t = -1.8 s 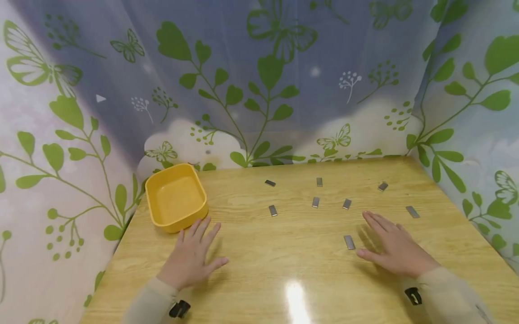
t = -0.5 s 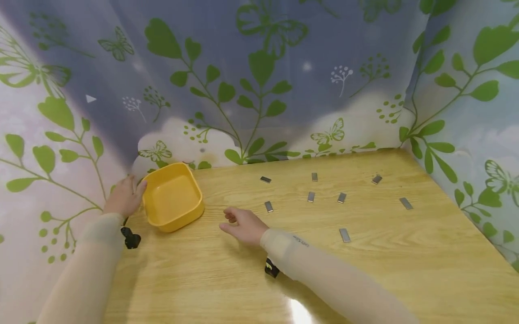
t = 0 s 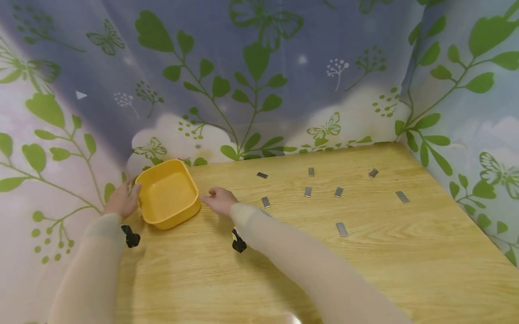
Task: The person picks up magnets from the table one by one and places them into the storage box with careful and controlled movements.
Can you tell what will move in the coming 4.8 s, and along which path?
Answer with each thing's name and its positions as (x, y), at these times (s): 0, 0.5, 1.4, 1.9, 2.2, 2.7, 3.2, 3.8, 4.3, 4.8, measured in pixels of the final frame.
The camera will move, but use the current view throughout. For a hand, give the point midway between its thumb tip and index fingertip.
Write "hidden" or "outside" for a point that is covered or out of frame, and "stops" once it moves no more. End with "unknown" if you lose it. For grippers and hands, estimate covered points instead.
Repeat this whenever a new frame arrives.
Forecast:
yellow plastic storage box: (168, 193) (168, 194) (165, 196) (174, 201) (182, 205) (189, 208) (193, 210) (193, 209) (195, 210) (215, 214)
left hand: (140, 180) (141, 182) (146, 188) (154, 192) (161, 192) (168, 195) (173, 196) (169, 190) (174, 195) (191, 198)
right hand: (208, 192) (196, 191) (196, 199) (203, 208) (211, 215) (217, 222) (220, 226) (225, 199) (224, 202) (242, 207)

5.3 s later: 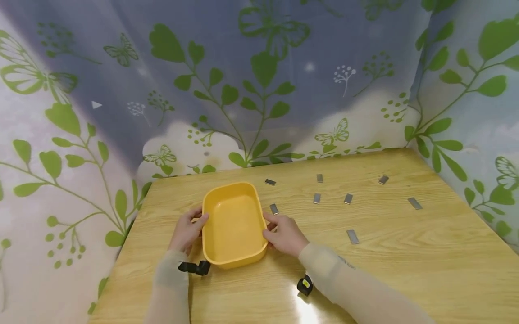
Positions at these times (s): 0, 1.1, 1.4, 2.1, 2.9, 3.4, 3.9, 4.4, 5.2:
yellow plastic storage box: (234, 225) (248, 229) stops
left hand: (211, 207) (223, 212) (223, 211) (222, 217) stops
right hand: (263, 219) (276, 225) (276, 224) (285, 211) (274, 198) (273, 204) (281, 208) stops

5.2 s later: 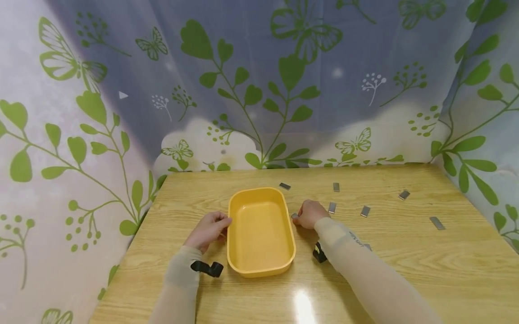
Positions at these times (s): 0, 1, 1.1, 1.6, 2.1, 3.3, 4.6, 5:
small gray rectangular magnet: (294, 216) (295, 216) (295, 216) (298, 210) (293, 190) (246, 205) (252, 208) (251, 207)
right hand: (295, 217) (296, 218) (296, 218) (299, 209) (292, 190) (250, 208) stops

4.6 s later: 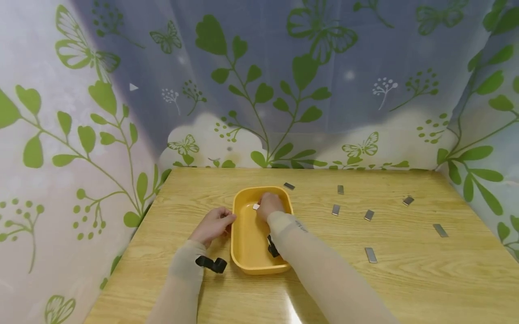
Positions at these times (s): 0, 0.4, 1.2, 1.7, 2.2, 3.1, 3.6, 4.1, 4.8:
right hand: (259, 205) (257, 204) (259, 202) (260, 202) (259, 203) (255, 186) (296, 175) (302, 177) (288, 185)

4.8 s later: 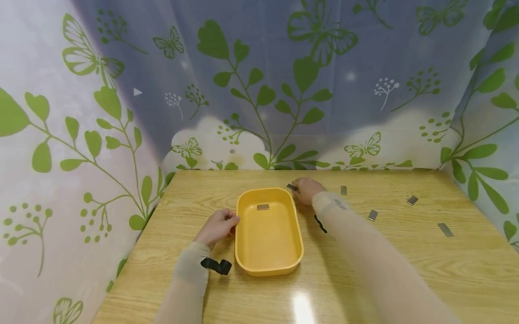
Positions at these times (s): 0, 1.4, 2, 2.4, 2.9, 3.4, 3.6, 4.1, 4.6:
small gray rectangular magnet: (292, 187) hidden hidden (306, 228) (309, 232) stops
right hand: (291, 186) (298, 202) (303, 215) (309, 226) (311, 231) stops

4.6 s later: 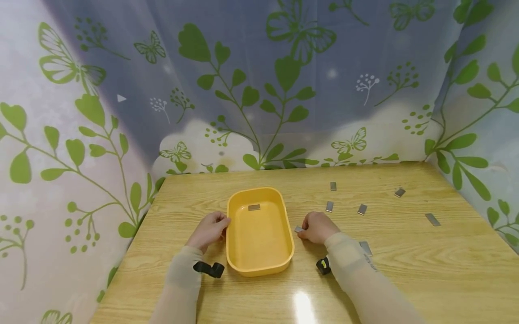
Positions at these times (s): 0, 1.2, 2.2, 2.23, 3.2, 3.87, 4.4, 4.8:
small gray rectangular magnet: (299, 229) (300, 230) (304, 231) (304, 231) (299, 213) (264, 207) (245, 212) (244, 214)
right hand: (299, 229) (301, 229) (303, 230) (303, 230) (295, 212) (263, 209) (246, 212) (245, 212)

